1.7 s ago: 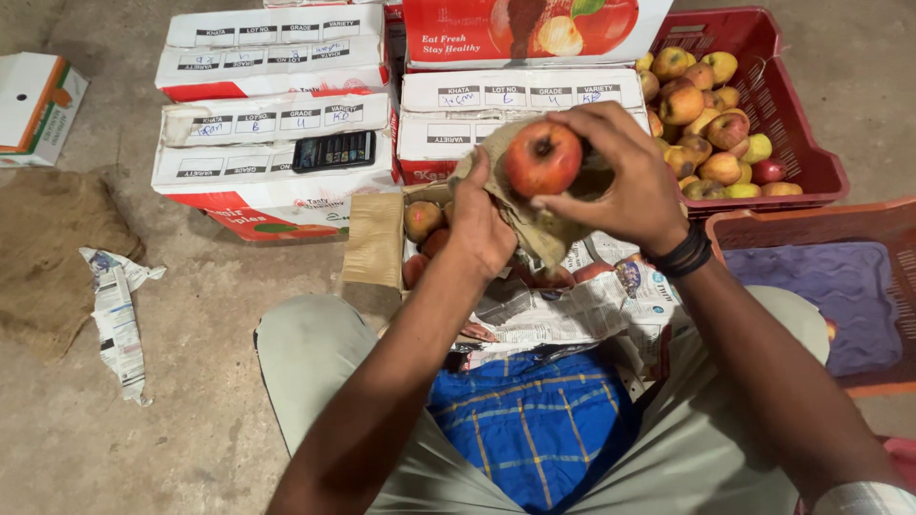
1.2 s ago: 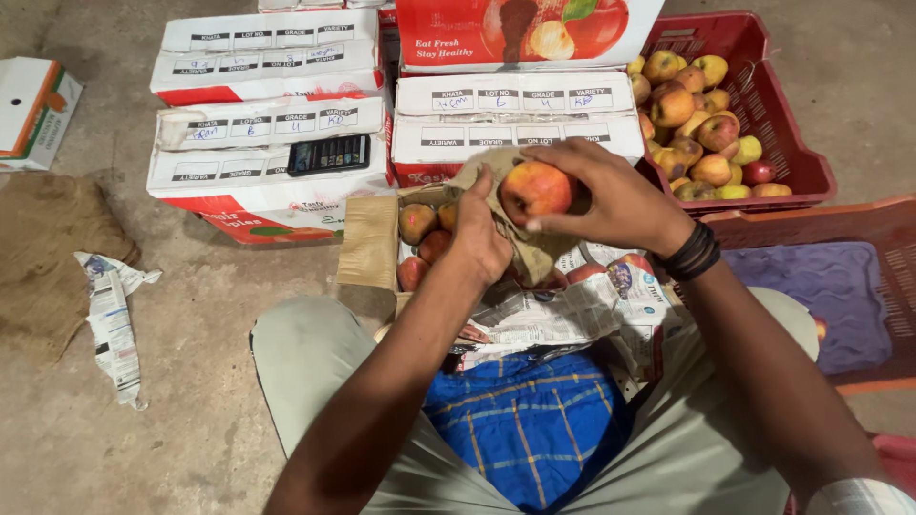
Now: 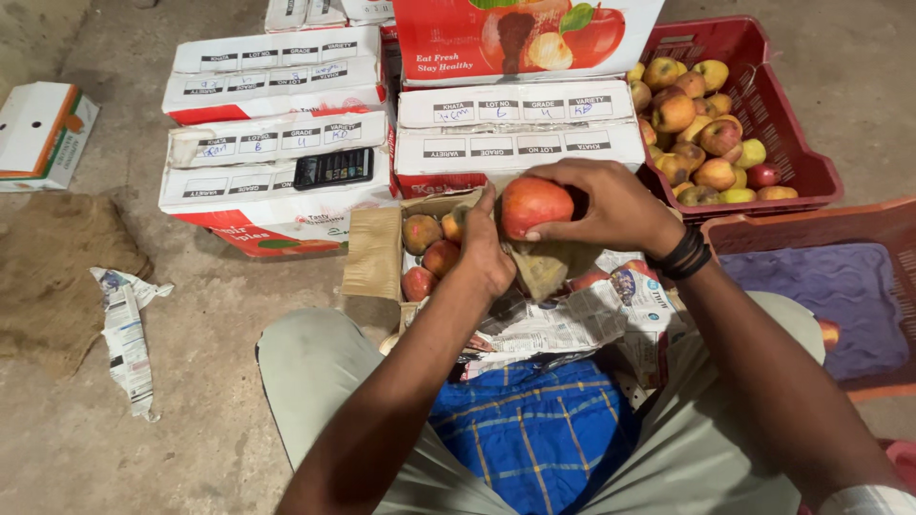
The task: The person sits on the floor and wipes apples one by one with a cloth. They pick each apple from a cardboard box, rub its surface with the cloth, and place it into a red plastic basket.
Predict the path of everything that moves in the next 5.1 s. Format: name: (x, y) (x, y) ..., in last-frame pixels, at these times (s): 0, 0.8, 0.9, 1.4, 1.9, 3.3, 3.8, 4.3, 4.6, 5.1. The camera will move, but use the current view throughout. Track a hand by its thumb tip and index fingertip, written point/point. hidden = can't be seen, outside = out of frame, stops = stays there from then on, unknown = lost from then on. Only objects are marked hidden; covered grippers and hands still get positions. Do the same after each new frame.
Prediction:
tan wiping cloth: (541, 257) (537, 250) (518, 242) (530, 239) (543, 253) (506, 163) (449, 118) (453, 119) (452, 131) (432, 129)
red apple: (535, 209) (531, 204) (535, 207) (529, 180) (530, 185) (683, 256) hidden hidden hidden hidden
red-yellow apple: (454, 225) (454, 225) (454, 225) (454, 225) (454, 225) (454, 225) (454, 225) (454, 225) (452, 229) (498, 196)
left hand: (487, 184)/(527, 194) (482, 185)/(522, 196) (481, 180)/(513, 198) (479, 167)/(521, 176) (481, 168)/(526, 176) (434, 142)/(473, 129) (332, 106)/(411, 78) (359, 102)/(421, 85) (392, 112)/(418, 98) (376, 112)/(402, 100)
right hand: (534, 238)/(525, 174) (539, 226)/(528, 162) (538, 248)/(524, 175) (532, 227)/(523, 141) (529, 231)/(526, 146) (688, 306)/(680, 247) (873, 430)/(915, 395) unknown

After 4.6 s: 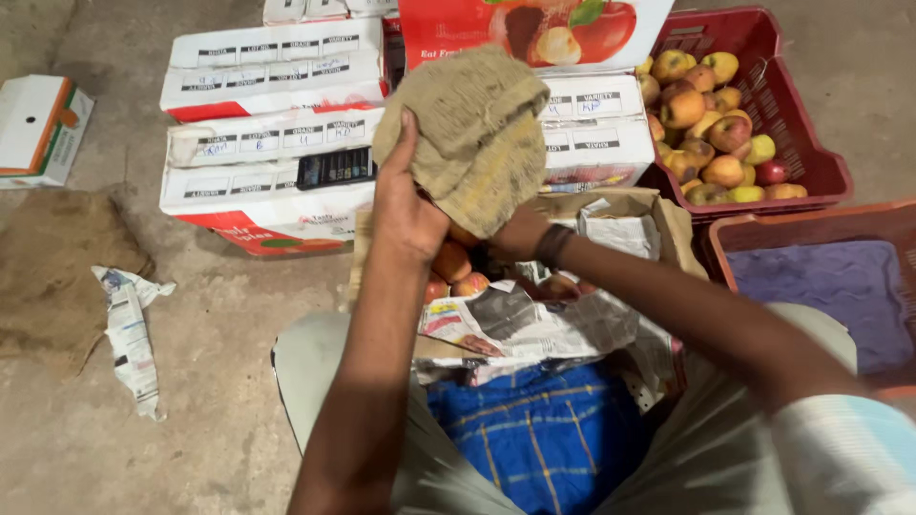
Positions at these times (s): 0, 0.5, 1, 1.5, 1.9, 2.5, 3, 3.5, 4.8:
tan wiping cloth: (469, 134) (448, 132) (515, 175) (514, 160) (532, 212) (503, 208) (527, 224) (520, 173) (524, 188)
red-yellow apple: (464, 232) (513, 199) (613, 190) (552, 210) (558, 181) (541, 190) (539, 189) (539, 217) (546, 230)
left hand: (407, 114)/(434, 98) (389, 114)/(416, 100) (477, 142)/(508, 140) (503, 149)/(550, 162) (497, 156)/(532, 167) (484, 171)/(530, 173) (479, 166)/(524, 176) (477, 169)/(528, 177) (495, 172)/(547, 192)
right hand: (484, 242)/(467, 218) (527, 227)/(522, 188) (600, 236)/(612, 142) (552, 234)/(575, 186) (572, 193)/(581, 160) (532, 220)/(553, 156) (558, 193)/(557, 153) (551, 206)/(533, 184) (539, 239)/(537, 188)

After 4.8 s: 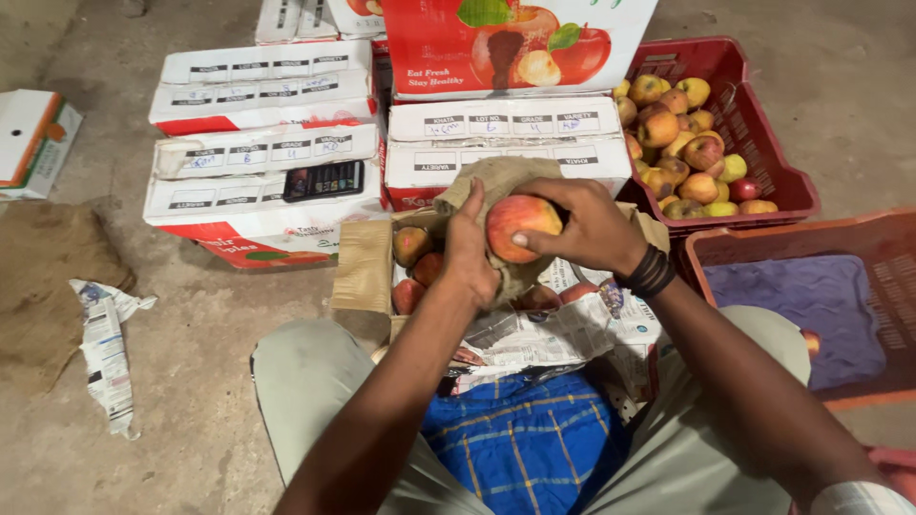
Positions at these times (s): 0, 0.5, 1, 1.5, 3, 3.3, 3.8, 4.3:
tan wiping cloth: (504, 193) (496, 221) (519, 223) (503, 164) (516, 162) (480, 178) (528, 227) (507, 171)
red-yellow apple: (522, 227) (525, 195) (517, 185) (505, 219) (505, 200) (508, 202) (513, 192) (515, 230)
left hand: (476, 178)/(526, 197) (462, 183)/(506, 180) (453, 174)/(499, 165) (443, 181)/(502, 179) (443, 168)/(492, 158) (444, 174)/(487, 164) (453, 180)/(500, 165) (464, 177)/(518, 185)
right hand: (517, 238)/(515, 191) (514, 229)/(524, 154) (529, 204)/(522, 136) (515, 222)/(505, 160) (527, 201)/(520, 157) (511, 236)/(515, 158) (520, 205)/(530, 150) (531, 189)/(536, 195)

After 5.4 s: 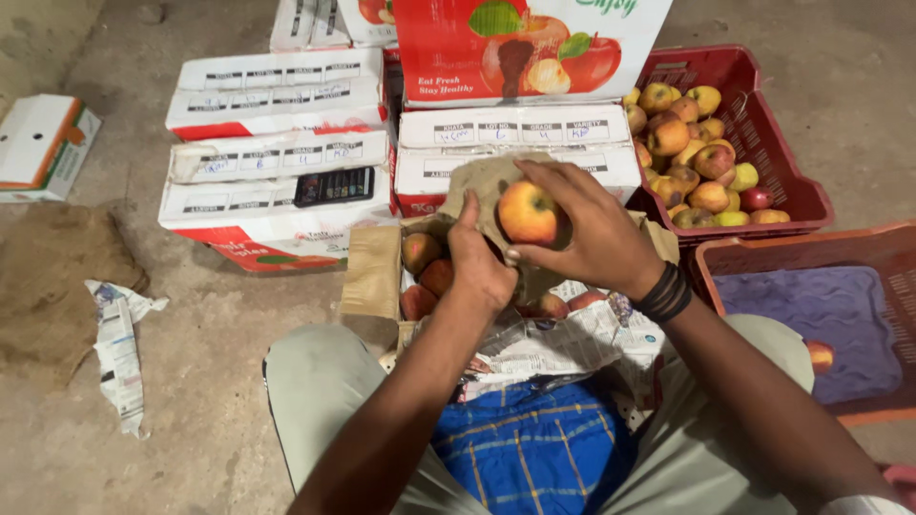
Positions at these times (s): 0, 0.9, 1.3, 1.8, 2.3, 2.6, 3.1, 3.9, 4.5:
tan wiping cloth: (494, 193) (488, 197) (522, 198) (518, 227) (523, 248) (520, 226) (504, 193) (523, 253) (529, 263)
red-yellow apple: (528, 213) (539, 207) (521, 213) (541, 222) (535, 215) (531, 222) (533, 210) (520, 225) (546, 230)
left hand: (468, 191)/(514, 187) (455, 192)/(498, 180) (460, 196)/(499, 202) (475, 196)/(522, 194) (478, 200)/(520, 195) (473, 195)/(516, 192) (463, 189)/(505, 180) (475, 192)/(517, 191) (496, 205)/(533, 211)
right hand: (520, 248)/(528, 165) (530, 233)/(531, 170) (530, 223)/(519, 172) (538, 231)/(536, 180) (545, 237)/(543, 184) (537, 214)/(541, 184) (524, 252)/(531, 172) (522, 265)/(515, 186) (543, 249)/(534, 188)

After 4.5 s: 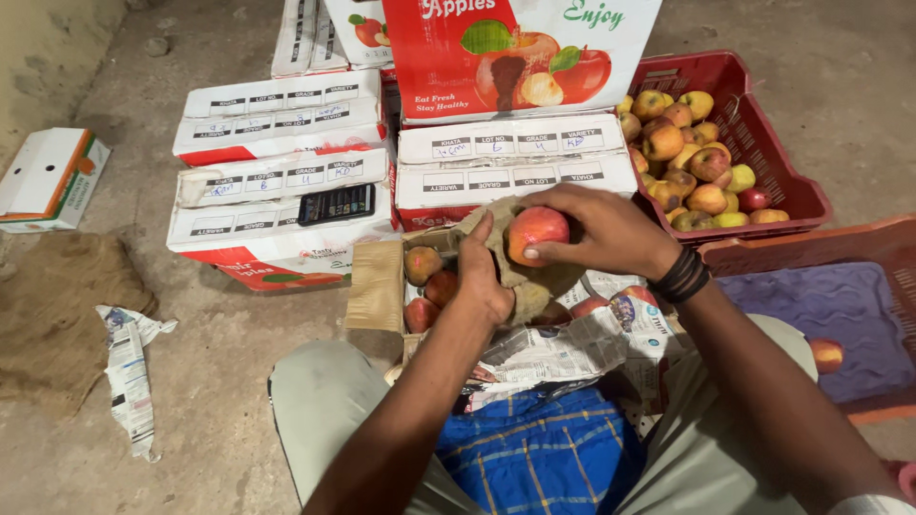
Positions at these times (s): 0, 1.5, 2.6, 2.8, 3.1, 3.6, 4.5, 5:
tan wiping cloth: (524, 269) (540, 276) (533, 266) (527, 268) (536, 272) (559, 289) (345, 181) (362, 171)
red-yellow apple: (537, 236) (525, 213) (522, 219) (528, 224) (527, 230) (536, 223) hidden hidden
left hand: (489, 213)/(526, 218) (486, 210)/(525, 204) (472, 206)/(512, 199) (478, 208)/(520, 205) (479, 205)/(523, 205) (483, 204)/(528, 202) (281, 198)/(306, 158) (291, 192)/(319, 154)
right hand: (535, 254)/(524, 196) (533, 249)/(520, 181) (538, 256)/(517, 178) (537, 255)/(526, 184) (534, 270)/(513, 197) (539, 265)/(530, 188) (783, 314)/(783, 322) (481, 247)/(474, 227)

